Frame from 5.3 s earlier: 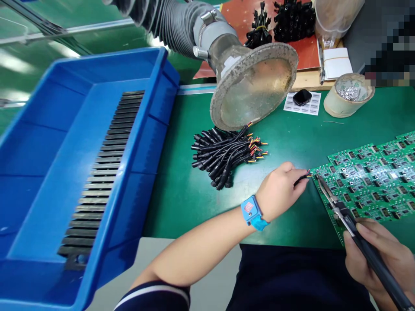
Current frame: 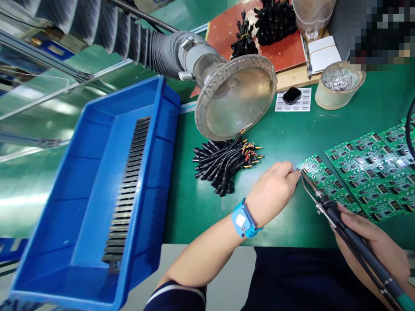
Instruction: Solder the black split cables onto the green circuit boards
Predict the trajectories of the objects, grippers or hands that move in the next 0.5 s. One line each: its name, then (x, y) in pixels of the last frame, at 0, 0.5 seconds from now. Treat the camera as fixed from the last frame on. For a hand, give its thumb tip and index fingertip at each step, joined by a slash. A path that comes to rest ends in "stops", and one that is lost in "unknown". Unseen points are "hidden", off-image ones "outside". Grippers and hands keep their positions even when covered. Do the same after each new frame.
soldering iron with solder feeder: (350, 235) (364, 237)
left hand: (298, 180)/(298, 178) (299, 177)/(300, 167)
right hand: (333, 237)/(332, 219) (345, 230)/(342, 223)

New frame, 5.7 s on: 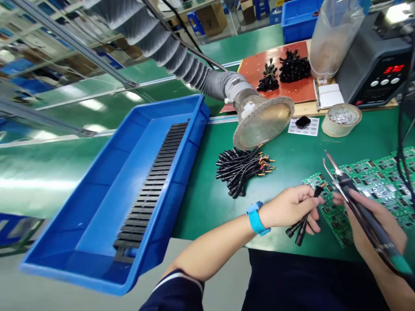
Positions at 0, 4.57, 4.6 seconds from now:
soldering iron with solder feeder: (363, 212) (368, 260) (368, 260)
black split cable: (306, 213) (307, 201) (307, 201)
left hand: (322, 202)/(317, 209) (311, 206)/(311, 201) (311, 206)/(311, 201)
right hand: (348, 210)/(345, 192) (355, 262)/(350, 241) (355, 262)/(350, 241)

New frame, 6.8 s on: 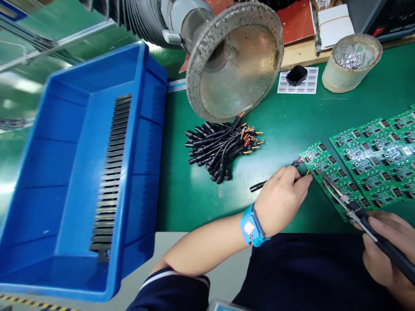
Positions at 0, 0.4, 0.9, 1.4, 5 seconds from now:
soldering iron with solder feeder: (367, 238) (369, 238) (363, 238) (365, 237) (385, 199)
left hand: (309, 187)/(310, 178) (308, 184)/(309, 175) (309, 182)/(309, 174) (309, 183)/(307, 173) (298, 168)/(304, 163)

